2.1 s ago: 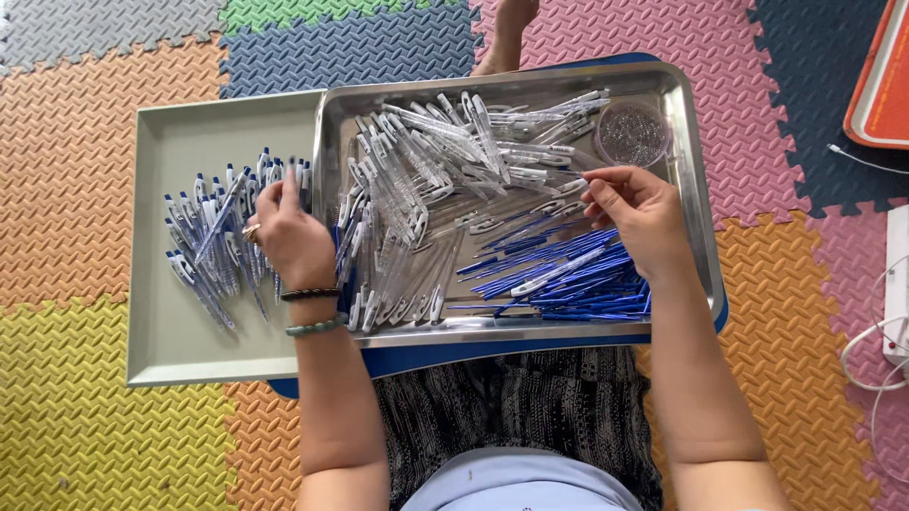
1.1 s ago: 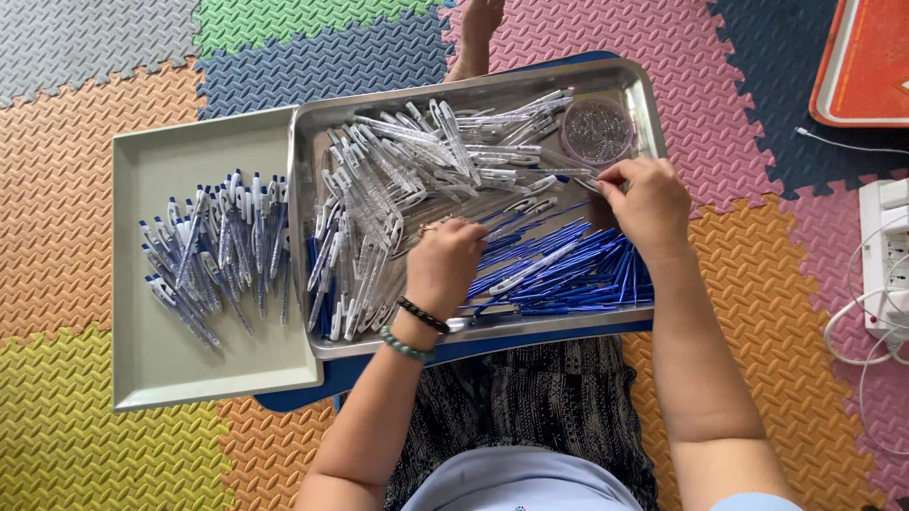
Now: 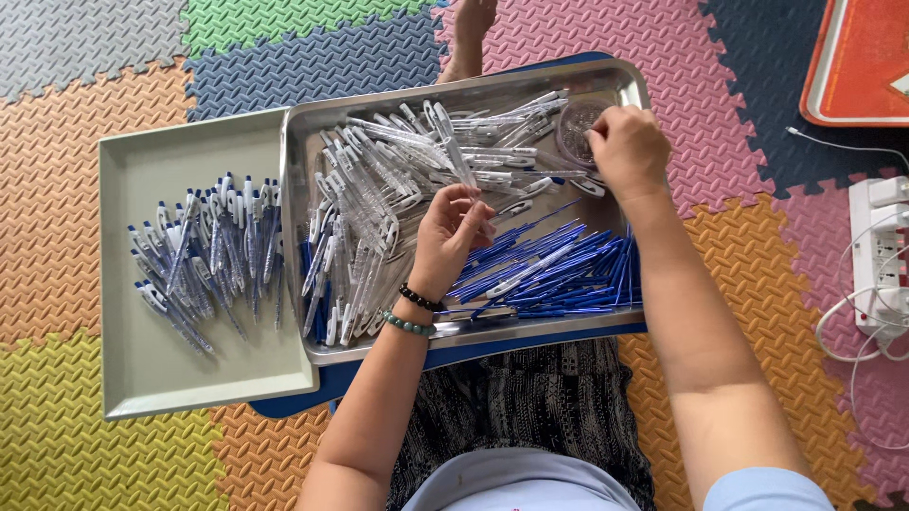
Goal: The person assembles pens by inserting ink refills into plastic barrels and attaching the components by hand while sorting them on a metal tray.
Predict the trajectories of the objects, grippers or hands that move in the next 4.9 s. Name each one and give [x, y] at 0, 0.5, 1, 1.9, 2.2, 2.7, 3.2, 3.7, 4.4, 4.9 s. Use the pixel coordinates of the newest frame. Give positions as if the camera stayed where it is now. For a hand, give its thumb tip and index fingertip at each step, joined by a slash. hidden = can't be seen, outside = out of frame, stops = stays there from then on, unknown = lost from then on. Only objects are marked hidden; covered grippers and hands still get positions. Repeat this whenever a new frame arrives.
clear pen barrel with white clip: [469, 192] [478, 201] [503, 205] [485, 195] [471, 194] [476, 199] [478, 204] [497, 212] [507, 221] [504, 217]
thin blue ink refill: hidden hidden hidden hidden [534, 222] [536, 221] [540, 221] [577, 159] [545, 152] [507, 208]
left hand: [478, 205]/[475, 191] [483, 214]/[481, 191] [498, 229]/[503, 202] [485, 221]/[491, 190] [472, 208]/[475, 182] [476, 210]/[481, 187] [476, 214]/[481, 185] [495, 225]/[499, 196] [503, 237]/[511, 210] [501, 230]/[506, 201]
right hand: [591, 134]/[598, 131] [600, 132]/[604, 117] [534, 146]/[541, 143] [570, 194]/[570, 185] [572, 203]/[577, 198] [568, 208]/[576, 202] [572, 199]/[584, 174] [609, 115]/[623, 110] [574, 104]/[587, 98] [511, 161]/[522, 153]

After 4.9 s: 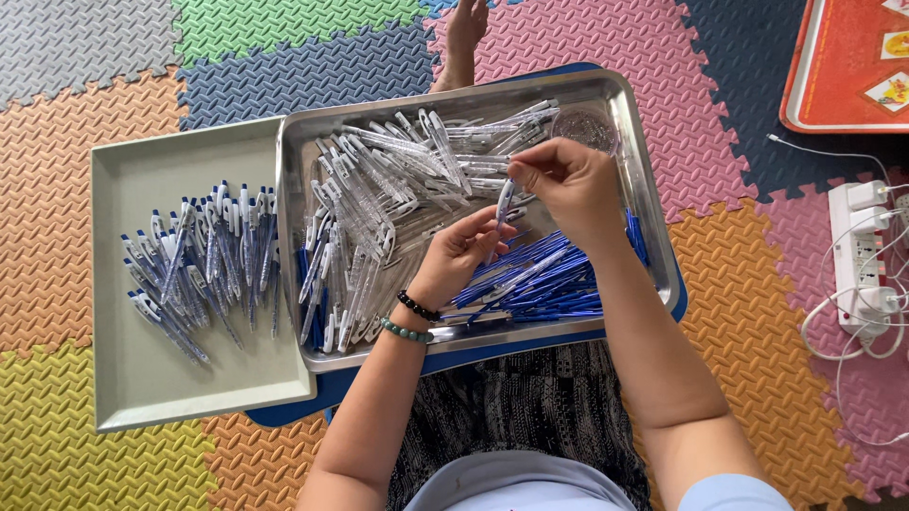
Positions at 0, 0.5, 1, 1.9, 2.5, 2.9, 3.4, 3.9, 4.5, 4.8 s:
clear pen barrel with white clip: [500, 221] [467, 209] [459, 206] [462, 210] [463, 211] [464, 209] [467, 209] [468, 214] [474, 219] [484, 228]
short blue pen plunger: [549, 186] [549, 186] [549, 186] [549, 186] [549, 186] [538, 181] [554, 194] [574, 203] [546, 199] [526, 198]
left hand: [497, 235]/[501, 206] [468, 214]/[471, 186] [460, 212]/[463, 189] [464, 215]/[467, 192] [465, 214]/[467, 191] [466, 215]/[468, 191] [468, 215]/[470, 191] [470, 220]/[468, 192] [475, 224]/[476, 194] [487, 233]/[490, 206]
right hand: [508, 168]/[517, 160] [575, 166]/[580, 161] [620, 199]/[624, 192] [610, 209]/[611, 196] [586, 221]/[586, 215] [554, 188]/[553, 183] [565, 206]/[567, 196] [583, 216]/[570, 188] [541, 189]/[534, 167] [528, 186]/[527, 165]

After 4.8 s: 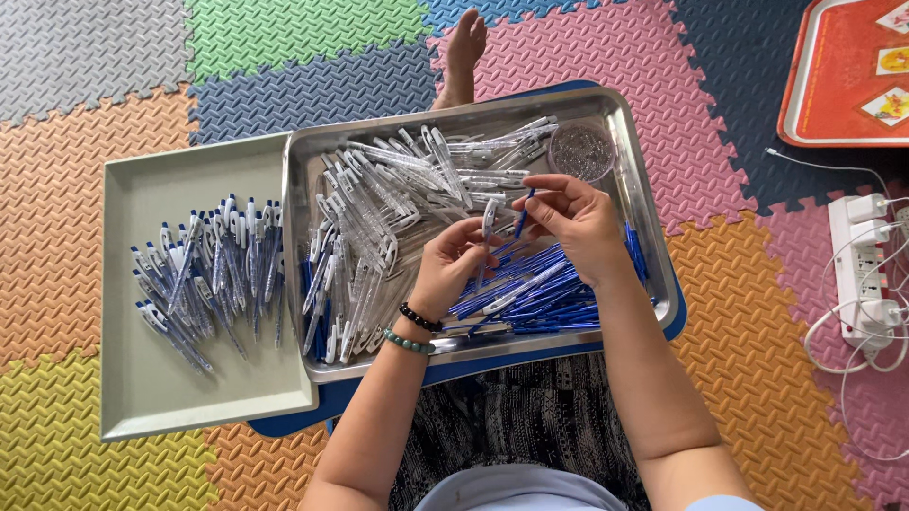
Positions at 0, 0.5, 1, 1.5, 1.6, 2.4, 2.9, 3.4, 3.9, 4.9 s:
short blue pen plunger: [524, 213] [512, 217] [508, 226] [509, 216] [527, 190] [514, 187] [509, 191] [503, 199] stops
right hand: [527, 200]/[526, 181] [514, 208]/[512, 187] [494, 238]/[497, 223] [503, 207]/[504, 204] [522, 184]/[532, 168] [509, 182]/[518, 165] [507, 182]/[508, 168] [504, 180]/[505, 179] [502, 186]/[500, 192] [504, 190]/[498, 183]

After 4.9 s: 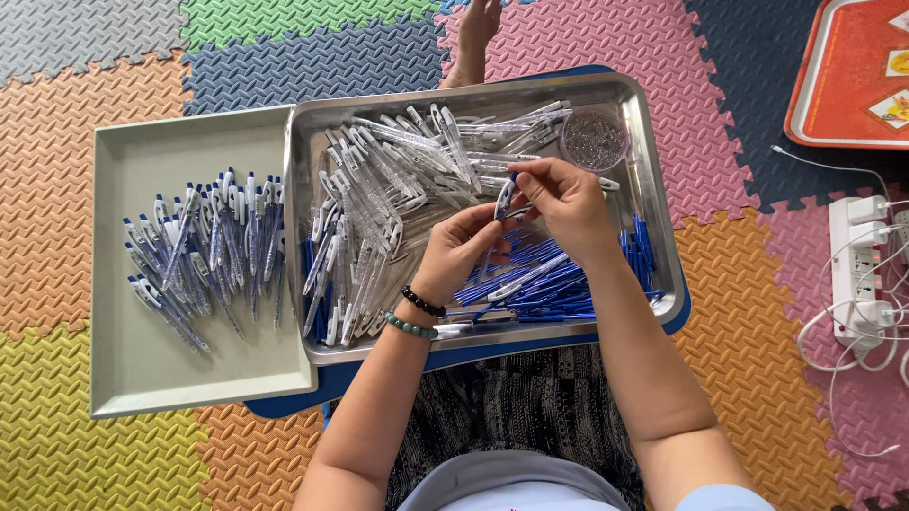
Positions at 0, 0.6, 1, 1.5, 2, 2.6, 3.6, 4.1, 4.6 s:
clear pen barrel with white clip: [496, 224] [297, 200] hidden hidden hidden hidden hidden hidden hidden
clear pen barrel with white clip: hidden [423, 238] [423, 238] [433, 233] [454, 197] [489, 170] [498, 190] [517, 200] [474, 182]
left hand: [498, 225]/[503, 204] [308, 226]/[291, 173] [296, 215]/[287, 183] [438, 247]/[435, 233] [454, 199]/[439, 189] [465, 181]/[458, 192] [475, 202]/[464, 206] [514, 229]/[511, 200] [483, 213]/[477, 184]
right hand: [518, 173]/[512, 166] [553, 200]/[550, 190] [581, 201]/[577, 196] [541, 230]/[541, 226] [600, 164]/[605, 160] [589, 147]/[593, 146] [553, 153]/[559, 145] [541, 170]/[539, 161] [521, 217]/[526, 215]

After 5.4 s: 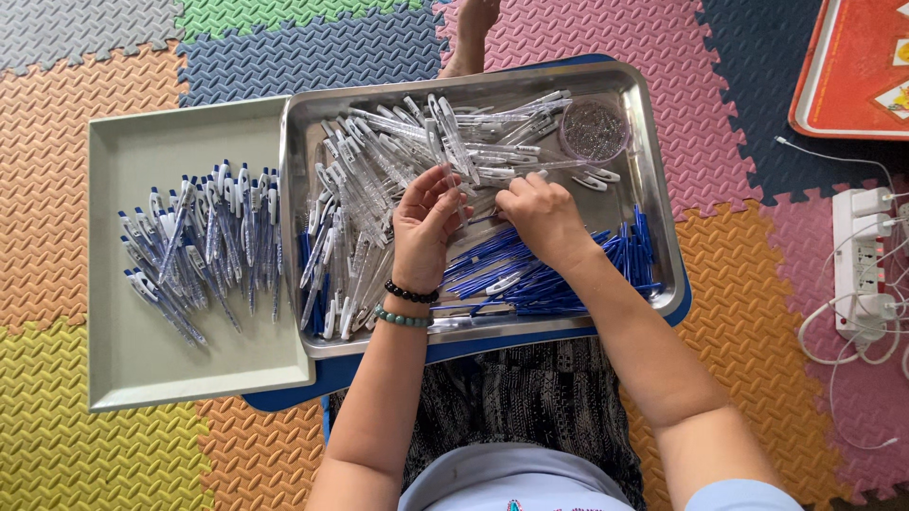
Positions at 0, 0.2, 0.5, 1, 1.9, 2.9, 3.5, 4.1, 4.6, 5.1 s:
clear pen barrel with white clip: [454, 182] [457, 173] [472, 192] [493, 205] [502, 207] [464, 194] [461, 193] [480, 206] [492, 222] [496, 221]
thin blue ink refill: [479, 220] [485, 208] [511, 204] [586, 153] [518, 180] hidden hidden hidden hidden hidden
short blue pen plunger: hidden hidden hidden hidden hidden hidden hidden [542, 183] [543, 164] [541, 164]
left hand: [454, 192]/[443, 168] [454, 194]/[450, 170] [477, 197]/[485, 188] [494, 209]/[499, 186] [498, 216]/[505, 190] [458, 199]/[461, 174] [456, 198]/[459, 174] [477, 209]/[484, 185] [489, 227]/[504, 202] [494, 226]/[506, 199]
right hand: [499, 211]/[512, 209] [510, 209]/[518, 205] [520, 203]/[532, 186] [622, 119]/[640, 101] [536, 140]/[540, 124] [580, 193]/[580, 188] [493, 252]/[499, 249] [536, 187]/[547, 153] [549, 153]/[567, 136] [533, 159]/[556, 141]

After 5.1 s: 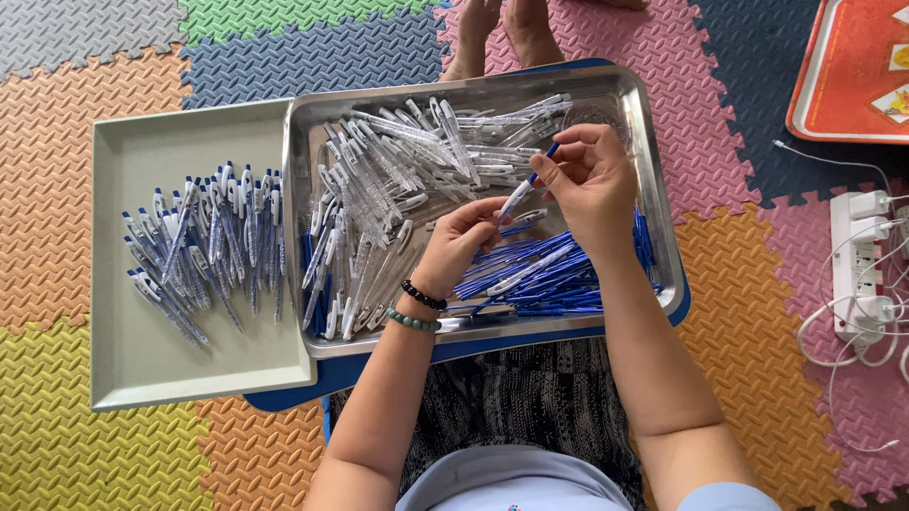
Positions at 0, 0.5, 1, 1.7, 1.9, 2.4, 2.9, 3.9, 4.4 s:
short blue pen plunger: [543, 163] [535, 163] [526, 158] [515, 160] [512, 160] [510, 161] [509, 162] [521, 165] [524, 167]
right hand: [535, 158]/[558, 140] [531, 159]/[542, 142] [525, 152]/[530, 133] [514, 157]/[515, 134] [515, 157]/[512, 133] [505, 160]/[507, 139] [507, 163]/[506, 140] [520, 159]/[522, 162] [518, 161]/[525, 166]

